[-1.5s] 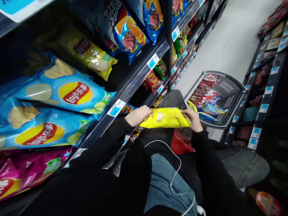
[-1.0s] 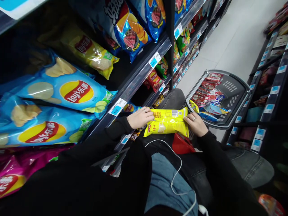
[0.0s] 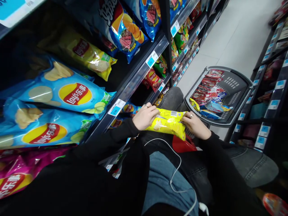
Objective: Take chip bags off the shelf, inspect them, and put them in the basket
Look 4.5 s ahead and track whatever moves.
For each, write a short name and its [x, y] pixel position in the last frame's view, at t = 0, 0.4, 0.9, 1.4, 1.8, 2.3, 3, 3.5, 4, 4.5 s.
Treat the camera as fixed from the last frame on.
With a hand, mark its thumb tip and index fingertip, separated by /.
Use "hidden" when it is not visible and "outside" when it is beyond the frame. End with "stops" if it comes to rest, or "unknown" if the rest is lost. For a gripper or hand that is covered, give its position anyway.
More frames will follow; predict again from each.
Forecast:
yellow Lay's chip bag: [166, 122] [168, 122] [169, 124] [166, 128] [164, 128] stops
left hand: [158, 114]/[158, 115] [170, 117]/[174, 117] [174, 119]/[172, 119] [171, 121]/[165, 120] [161, 122]/[161, 123] [156, 125]/[156, 123] [147, 127]/[147, 124] [146, 127]/[143, 126] [153, 130]/[147, 125] [152, 135]/[147, 125]
right hand: [183, 122]/[181, 124] [181, 121]/[181, 122] [183, 121]/[181, 124] [180, 121]/[182, 125] [178, 122]/[182, 126] [178, 122]/[182, 126] [178, 123]/[182, 126] [178, 122]/[181, 125] [168, 125]/[169, 123] [155, 127]/[157, 129]

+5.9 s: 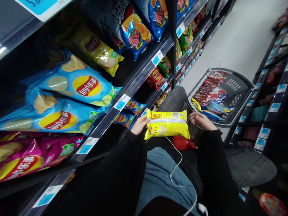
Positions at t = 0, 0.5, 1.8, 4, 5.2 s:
yellow Lay's chip bag: [166, 125] [165, 122] [211, 96] hidden hidden
yellow Lay's chip bag: [196, 104] [196, 104] [196, 104] [196, 104] [224, 93]
left hand: [152, 119]/[154, 116] [151, 119]/[154, 118] [195, 86]/[191, 87] [197, 108]/[197, 105] [198, 107]/[197, 103]
right hand: [190, 115]/[190, 116] [182, 115]/[182, 118] [244, 102]/[239, 105] unknown

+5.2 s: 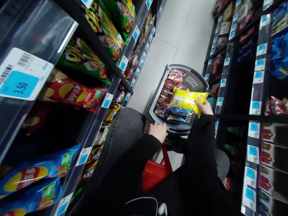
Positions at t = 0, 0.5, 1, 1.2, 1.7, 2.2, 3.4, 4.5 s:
yellow Lay's chip bag: [188, 100] [192, 89] [192, 92] [192, 93] [193, 92] [191, 96] stops
right hand: [192, 100]/[192, 97] [184, 95]/[190, 93] unknown

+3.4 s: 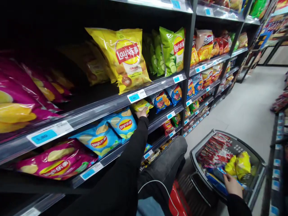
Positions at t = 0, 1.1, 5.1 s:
yellow Lay's chip bag: [142, 107] [221, 170] [207, 161]
left hand: [149, 106]/[144, 106] [205, 161]/[206, 145] [208, 159]/[207, 152]
right hand: [224, 174]/[222, 177] [234, 182]/[234, 174] [220, 158]/[224, 157]

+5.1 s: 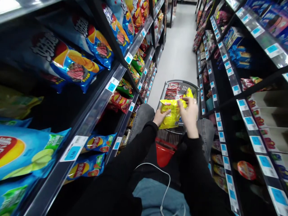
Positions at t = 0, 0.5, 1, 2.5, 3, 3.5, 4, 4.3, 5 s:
yellow Lay's chip bag: [171, 113] [168, 115] [166, 115] [165, 115] [135, 128] [137, 128] [138, 128] [138, 128] [141, 129]
left hand: [171, 111]/[168, 106] [167, 110]/[165, 108] [165, 111]/[162, 112] [162, 105]/[162, 109] [117, 128]/[123, 126] [124, 125]/[130, 121] [147, 127]/[149, 118] [147, 128]/[149, 118] [147, 122]/[146, 123]
right hand: [181, 104]/[182, 101] [169, 113]/[167, 107] [168, 113]/[166, 107] [171, 113]/[171, 112] [153, 124]/[150, 120] [152, 124]/[150, 121] [150, 126]/[147, 122] [151, 126]/[146, 124] [155, 123]/[151, 125]

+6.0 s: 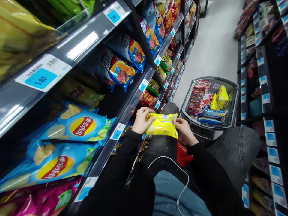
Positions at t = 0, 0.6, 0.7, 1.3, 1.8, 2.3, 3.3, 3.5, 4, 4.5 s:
yellow Lay's chip bag: [162, 125] [162, 126] [162, 126] [167, 129] [167, 129] [167, 129] [166, 128] [167, 129] [170, 126] [175, 114]
left hand: [156, 118]/[155, 113] [157, 123]/[158, 121] [157, 123]/[159, 122] [163, 125]/[162, 127] [156, 127]/[157, 128] [153, 134]/[154, 131] [150, 124]/[147, 124] [152, 126]/[153, 130] [149, 119]/[158, 119] [160, 101]/[167, 106]
right hand: [171, 122]/[174, 122] [172, 122]/[175, 122] [173, 122]/[175, 122] [176, 121]/[179, 120] [177, 120]/[179, 120] [177, 120]/[179, 120] [178, 119]/[180, 119] [178, 119]/[179, 119] [189, 117]/[188, 116] [193, 113]/[189, 112]

